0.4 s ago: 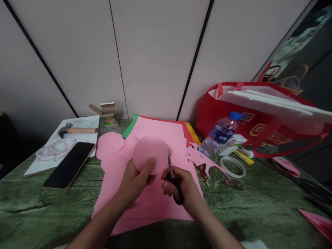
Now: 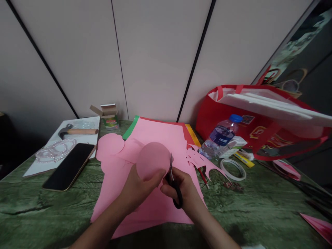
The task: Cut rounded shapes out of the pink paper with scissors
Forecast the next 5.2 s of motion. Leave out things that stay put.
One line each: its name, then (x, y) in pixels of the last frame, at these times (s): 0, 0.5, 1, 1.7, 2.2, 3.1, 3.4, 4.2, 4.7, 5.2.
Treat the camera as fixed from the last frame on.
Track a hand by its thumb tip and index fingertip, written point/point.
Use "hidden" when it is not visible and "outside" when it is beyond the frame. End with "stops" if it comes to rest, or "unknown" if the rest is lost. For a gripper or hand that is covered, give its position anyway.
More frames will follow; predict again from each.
left hand: (164, 169)/(160, 165) (164, 169)/(160, 163) (164, 169)/(159, 161) (162, 168)/(159, 173) (160, 167)/(157, 171) (161, 167)/(159, 164) (160, 168)/(158, 164) (160, 166)/(159, 164) (156, 163)/(156, 165) (155, 163)/(154, 164)

